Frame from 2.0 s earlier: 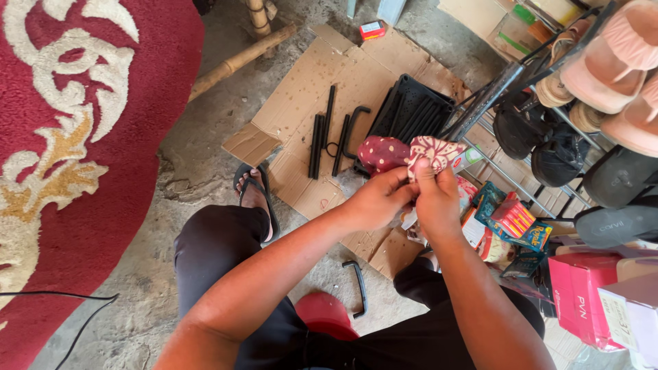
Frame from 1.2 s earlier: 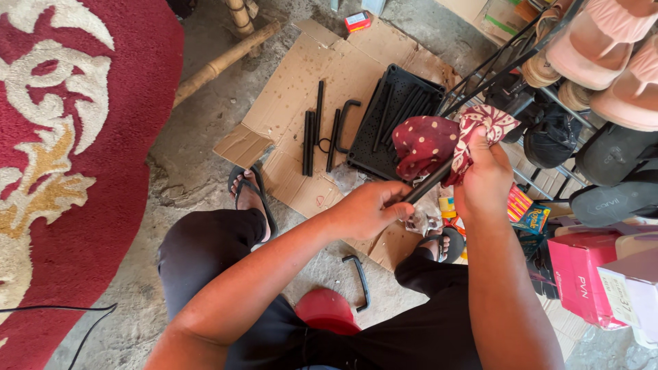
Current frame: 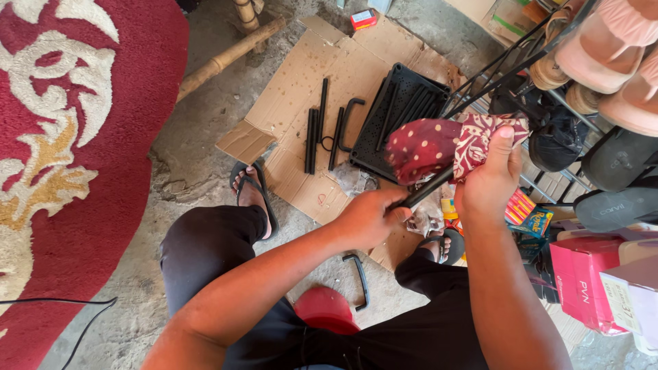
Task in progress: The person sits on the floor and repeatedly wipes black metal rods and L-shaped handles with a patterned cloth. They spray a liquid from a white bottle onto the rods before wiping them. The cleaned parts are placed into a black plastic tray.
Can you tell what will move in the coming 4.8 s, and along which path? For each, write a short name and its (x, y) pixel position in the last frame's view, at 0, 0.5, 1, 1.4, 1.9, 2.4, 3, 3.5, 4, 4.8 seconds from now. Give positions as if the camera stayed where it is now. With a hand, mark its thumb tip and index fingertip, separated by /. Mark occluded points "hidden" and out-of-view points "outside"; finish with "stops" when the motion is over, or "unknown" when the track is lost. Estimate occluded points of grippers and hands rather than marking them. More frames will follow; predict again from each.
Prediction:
maroon patterned cloth: (454, 146) (412, 156) (412, 201) (404, 199) (410, 196) (448, 175) (417, 151) (404, 169) (447, 150) (473, 149)
black metal rod: (452, 172) (463, 129) (385, 153) (378, 169) (385, 178) (397, 154) (439, 122) (451, 127) (467, 138) (470, 161)
left hand: (412, 213)/(413, 205) (413, 192)/(415, 185) (380, 158)/(374, 109) (362, 172)/(359, 158) (369, 185)/(363, 173) (352, 160)/(340, 153) (392, 180)/(393, 192) (399, 187)/(409, 205) (410, 199)/(403, 223) (419, 202)/(409, 223)
right hand: (510, 132)/(493, 118) (449, 144)/(431, 141) (405, 183)/(406, 183) (405, 201)/(409, 196) (406, 200)/(424, 190) (470, 162)/(471, 156) (450, 159)/(432, 138) (423, 163)/(422, 145) (471, 147)/(465, 129) (508, 138)/(502, 123)

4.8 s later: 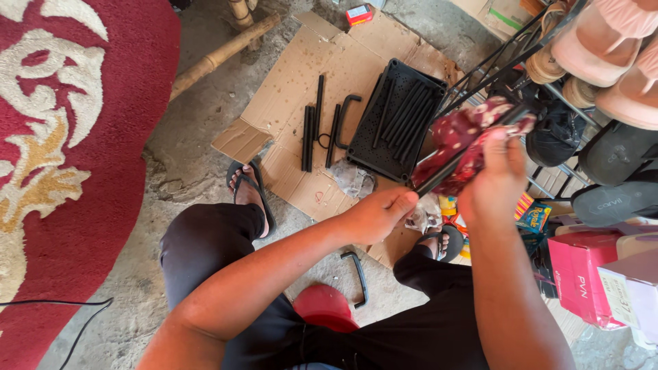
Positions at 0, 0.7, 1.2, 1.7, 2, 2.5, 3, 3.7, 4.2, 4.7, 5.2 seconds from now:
maroon patterned cloth: (468, 142) (386, 174) (360, 184) (387, 196) (396, 181) (364, 204) (385, 186) (432, 163) (361, 228) (362, 220) (358, 221)
black metal rod: (465, 153) (393, 179) (355, 136) (296, 100) (339, 133) (353, 136) (374, 155) (398, 223) (352, 134) (350, 133) (376, 146)
left hand: (415, 196)/(405, 217) (378, 150)/(381, 140) (338, 109)/(343, 112) (247, 72)/(251, 80) (300, 93)/(299, 100) (346, 124)/(353, 124) (372, 148)/(373, 151) (402, 217)/(402, 218) (351, 128)/(348, 128) (349, 127)/(347, 126) (358, 163)/(350, 146)
right hand: (502, 129)/(496, 114) (387, 177)/(381, 164) (379, 189)/(373, 181) (401, 185)/(395, 174) (404, 184)/(401, 159) (378, 205)/(375, 175) (387, 201)/(391, 172) (451, 155)/(453, 141) (363, 219)/(362, 221) (359, 208)/(356, 209) (366, 193)/(366, 204)

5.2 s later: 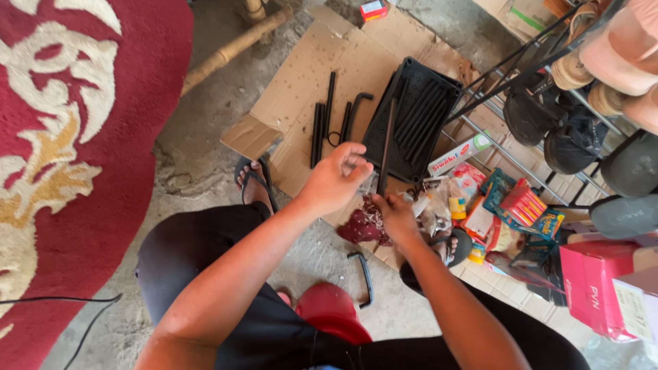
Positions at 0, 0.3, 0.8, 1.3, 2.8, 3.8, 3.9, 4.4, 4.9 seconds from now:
maroon patterned cloth: (365, 224) (374, 197) stops
black metal rod: (387, 149) (398, 132) (424, 115) stops
black metal rod: (315, 136) (315, 136) (315, 136) (315, 136) (311, 103) (371, 90) (370, 69) (365, 42) (361, 49)
white spray bottle with orange nozzle: hidden hidden (411, 205) (411, 205) (402, 194) (400, 229) (400, 224) (394, 210) (404, 211)
left hand: (369, 167)/(362, 149) (365, 170)/(358, 154) (362, 172)/(354, 157) (330, 185)/(322, 171) (328, 161)/(324, 163) (368, 153)/(362, 137) (368, 143)/(363, 129) (367, 134)/(360, 119) (368, 137)/(362, 122)
right hand: (375, 196)/(374, 207) (383, 169)/(389, 174) (374, 194)/(382, 187) (375, 226)/(387, 220) (396, 202)/(409, 192) (384, 222)/(395, 196) (381, 219)/(390, 192) (371, 211)/(375, 194) (387, 206)/(392, 191)

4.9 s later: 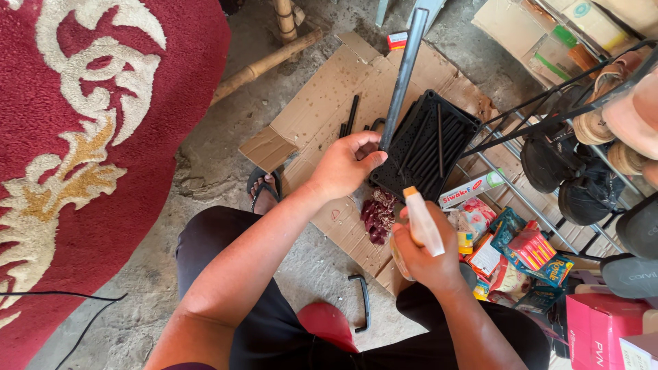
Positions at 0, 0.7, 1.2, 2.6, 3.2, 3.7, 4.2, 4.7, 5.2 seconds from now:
maroon patterned cloth: (378, 215) (378, 215) (378, 215) (378, 215) (378, 215) (378, 215) (378, 215) (378, 215) (397, 210)
black metal rod: (402, 84) (423, 126) (424, 128) (424, 111) (429, 129) (436, 131) (428, 120) (393, 104) (400, 101)
white spray bottle with orange nozzle: (415, 234) (444, 230) (446, 231) (416, 220) (417, 226) (421, 218) stops
left hand: (385, 157)/(381, 142) (381, 172)/(383, 158) (383, 173)/(385, 161) (390, 173)/(385, 163) (390, 182)/(385, 174) (397, 182)/(391, 175) (397, 177)/(390, 170) (380, 163)/(373, 160) (382, 162)/(377, 158)
right hand: (398, 226)/(404, 213) (432, 216)/(439, 204) (434, 216)/(443, 203) (410, 214)/(422, 202) (411, 227)/(417, 226) (433, 217)/(456, 202) (385, 216)/(390, 208) (358, 178)/(350, 174) (386, 196)/(374, 195)

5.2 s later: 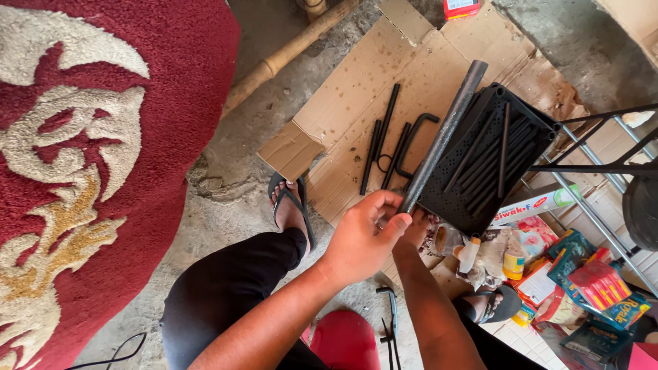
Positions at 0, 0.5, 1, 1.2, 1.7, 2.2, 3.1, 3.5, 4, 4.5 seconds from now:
maroon patterned cloth: (428, 226) (417, 234) (422, 307) (471, 312) (468, 276) (494, 273) (541, 302) (498, 292) (603, 315) (404, 327)
black metal rod: (441, 140) (448, 146) (483, 162) (502, 178) (541, 201) (526, 211) (567, 310) (597, 284) (530, 307) (404, 224)
left hand: (407, 219)/(402, 208) (412, 221)/(413, 216) (425, 238)/(426, 231) (436, 259)/(437, 249) (457, 292)/(457, 273) (450, 298)/(461, 284) (451, 335)/(447, 312) (471, 333)/(461, 310) (440, 288)/(440, 277) (408, 232)/(427, 222)
right hand: (416, 205)/(402, 201) (404, 230)/(410, 232) (498, 305)/(495, 310) (561, 336)/(533, 303) (463, 275)/(459, 242) (495, 273)/(496, 259) (623, 306)/(612, 298) (523, 297)/(520, 289) outside (445, 305)/(441, 289)

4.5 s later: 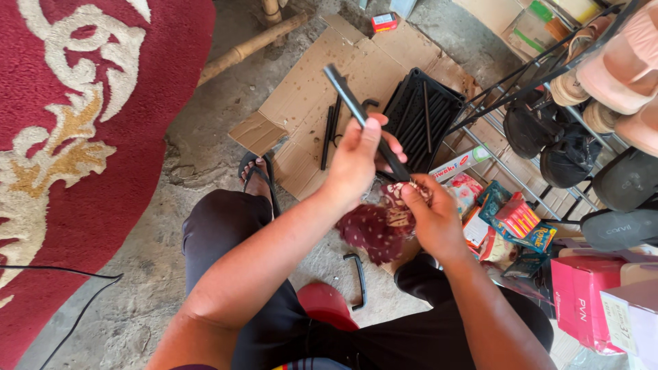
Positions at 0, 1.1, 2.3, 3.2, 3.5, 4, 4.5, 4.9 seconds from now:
maroon patterned cloth: (380, 221) (441, 174) (425, 161) (387, 203) (438, 167) (416, 169) (387, 205) (386, 202)
black metal rod: (368, 125) (441, 171) (448, 120) (379, 147) (396, 182) (407, 183) (410, 219) (408, 227)
left hand: (372, 117)/(383, 117) (420, 199)/(413, 196) (413, 194)/(400, 189) (383, 130)/(376, 141) (403, 173)/(392, 178) (407, 189)/(414, 174) (405, 155)/(405, 154) (404, 152)/(407, 162)
right hand: (406, 187)/(402, 183) (475, 146)/(463, 141) (433, 156)/(420, 160) (429, 171)/(408, 171) (471, 162)/(459, 144) (401, 180)/(405, 166) (401, 179)/(391, 170) (399, 180)/(389, 173)

